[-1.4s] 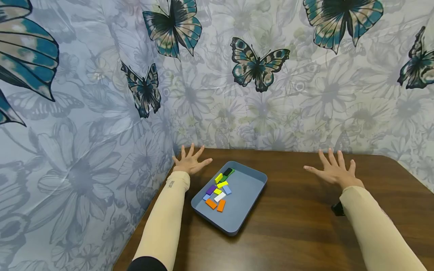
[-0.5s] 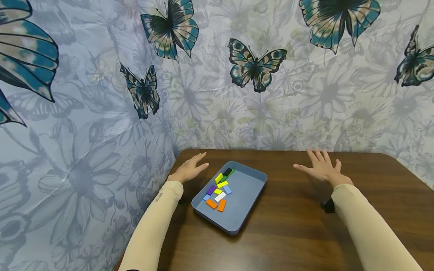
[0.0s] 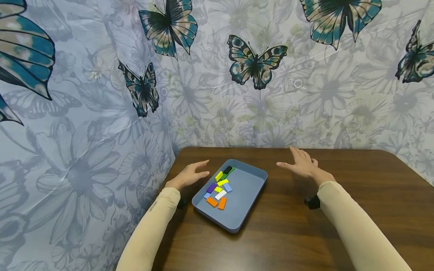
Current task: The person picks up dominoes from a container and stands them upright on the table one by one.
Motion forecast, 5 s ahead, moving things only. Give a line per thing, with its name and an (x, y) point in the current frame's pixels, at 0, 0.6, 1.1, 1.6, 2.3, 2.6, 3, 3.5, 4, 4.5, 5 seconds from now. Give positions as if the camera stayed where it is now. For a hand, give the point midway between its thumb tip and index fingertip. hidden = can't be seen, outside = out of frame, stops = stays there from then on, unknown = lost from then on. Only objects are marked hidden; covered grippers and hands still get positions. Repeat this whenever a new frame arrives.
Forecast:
light blue domino: (228, 188) (228, 188) (228, 188) (228, 188) (228, 188) (228, 188) (228, 188) (230, 188) (230, 188) (232, 184) (237, 176)
left hand: (208, 168) (207, 182) (207, 185) stops
right hand: (285, 154) (265, 161) (251, 166) (243, 172) (232, 183) (230, 187) (230, 190) (232, 194) (234, 192) (235, 184) (241, 174)

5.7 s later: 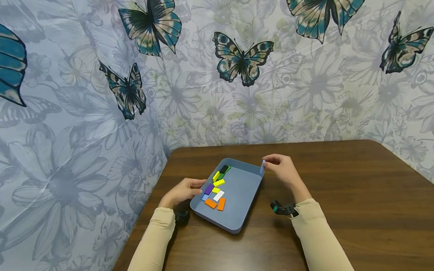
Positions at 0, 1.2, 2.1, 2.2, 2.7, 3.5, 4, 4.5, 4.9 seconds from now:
light blue domino: (262, 167) (272, 177) stops
right hand: (263, 162) (272, 173) (271, 175) (271, 175) (271, 170) (223, 164) (216, 175) (214, 178) (214, 178)

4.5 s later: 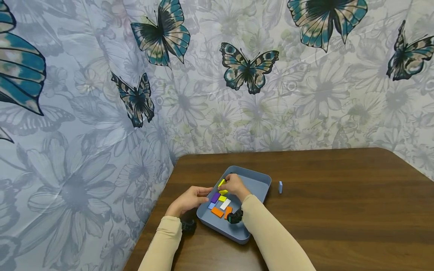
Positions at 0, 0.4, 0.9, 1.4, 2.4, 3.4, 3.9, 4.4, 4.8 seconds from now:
yellow domino: (222, 184) (222, 182) (227, 177) (229, 173) (242, 161) (280, 166) (286, 174) (285, 184) (284, 185)
right hand: (222, 185) (221, 185) (226, 180) (227, 176) (242, 161) (278, 165) (285, 173) (285, 185) (284, 188)

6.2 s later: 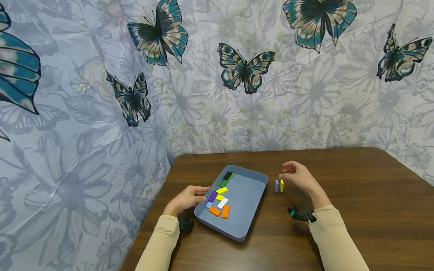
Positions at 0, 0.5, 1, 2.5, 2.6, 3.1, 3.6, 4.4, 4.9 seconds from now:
yellow domino: (222, 190) (222, 190) (222, 190) (223, 191) (223, 191) (224, 190) (226, 188) (231, 180) (244, 175)
right hand: (281, 171) (244, 161) (225, 178) (226, 192) (226, 193) (227, 192) (229, 189) (234, 178) (248, 172)

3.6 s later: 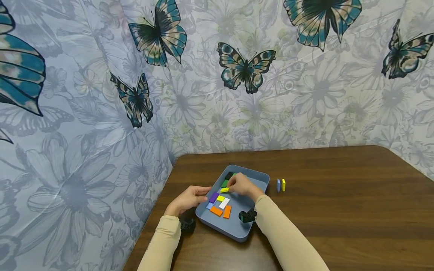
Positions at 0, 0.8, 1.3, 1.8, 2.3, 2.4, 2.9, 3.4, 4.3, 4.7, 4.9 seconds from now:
yellow domino: (224, 190) (229, 182) (242, 177) (263, 174) (280, 173) (284, 173) (291, 177) (289, 184) stops
right hand: (228, 191) (232, 181) (246, 175) (266, 169) (283, 167) (286, 167) (292, 171) (291, 179) (290, 180) (289, 171) (275, 164)

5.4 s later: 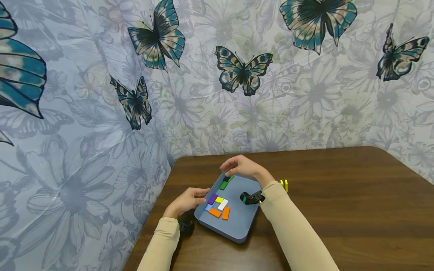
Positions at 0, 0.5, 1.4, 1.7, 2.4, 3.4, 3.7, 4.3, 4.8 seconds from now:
white domino: (223, 205) (223, 205) (223, 205) (223, 205) (222, 204) (224, 190) (229, 184) (246, 179) (263, 175)
right hand: (224, 173) (222, 196) (226, 204) (226, 206) (226, 204) (227, 186) (233, 181) (249, 176) (267, 171)

